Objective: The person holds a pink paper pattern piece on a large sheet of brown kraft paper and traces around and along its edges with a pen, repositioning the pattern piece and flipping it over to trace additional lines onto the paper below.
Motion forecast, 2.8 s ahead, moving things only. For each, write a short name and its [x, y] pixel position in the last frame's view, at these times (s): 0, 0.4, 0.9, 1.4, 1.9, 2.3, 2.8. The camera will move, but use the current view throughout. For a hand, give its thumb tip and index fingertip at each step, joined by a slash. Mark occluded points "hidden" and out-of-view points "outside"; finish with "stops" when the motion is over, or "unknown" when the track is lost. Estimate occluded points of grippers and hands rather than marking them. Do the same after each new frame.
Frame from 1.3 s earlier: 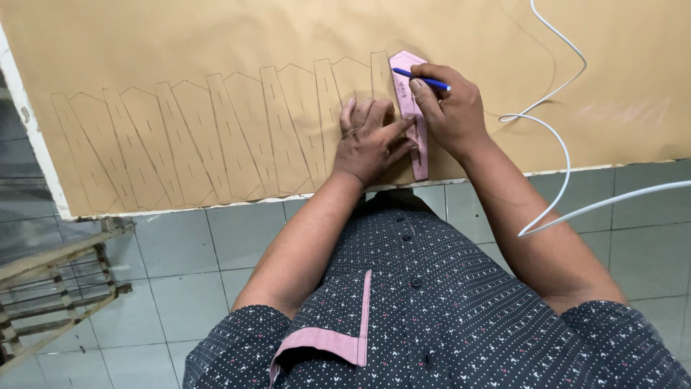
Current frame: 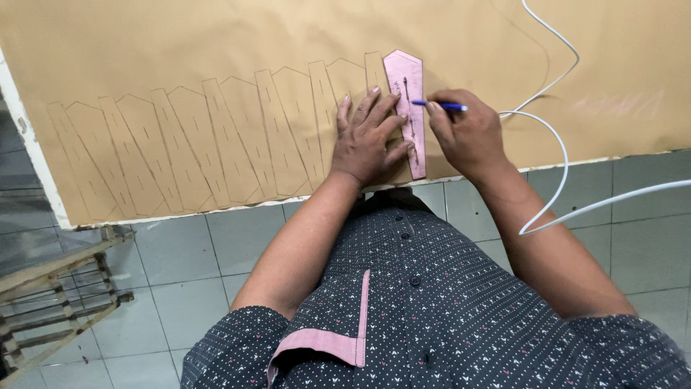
pink paper pattern piece: [409, 110] [409, 110] [409, 110] [409, 110] [432, 92] [402, 146] [390, 113]
blue pen: [439, 105] [435, 130] [442, 155] [447, 115] [452, 93] [443, 102] [409, 85]
left hand: [410, 145]/[402, 122] [408, 141]/[402, 119] [408, 138]/[403, 116] [406, 135]/[392, 92] [373, 128]/[360, 92] [353, 134]/[339, 101] [373, 136]/[363, 96]
right hand: [430, 105]/[434, 99] [426, 133]/[431, 126] [433, 156]/[437, 149] [436, 125]/[430, 118] [432, 97]/[441, 96] [420, 116]/[407, 116] [395, 101]/[407, 82]

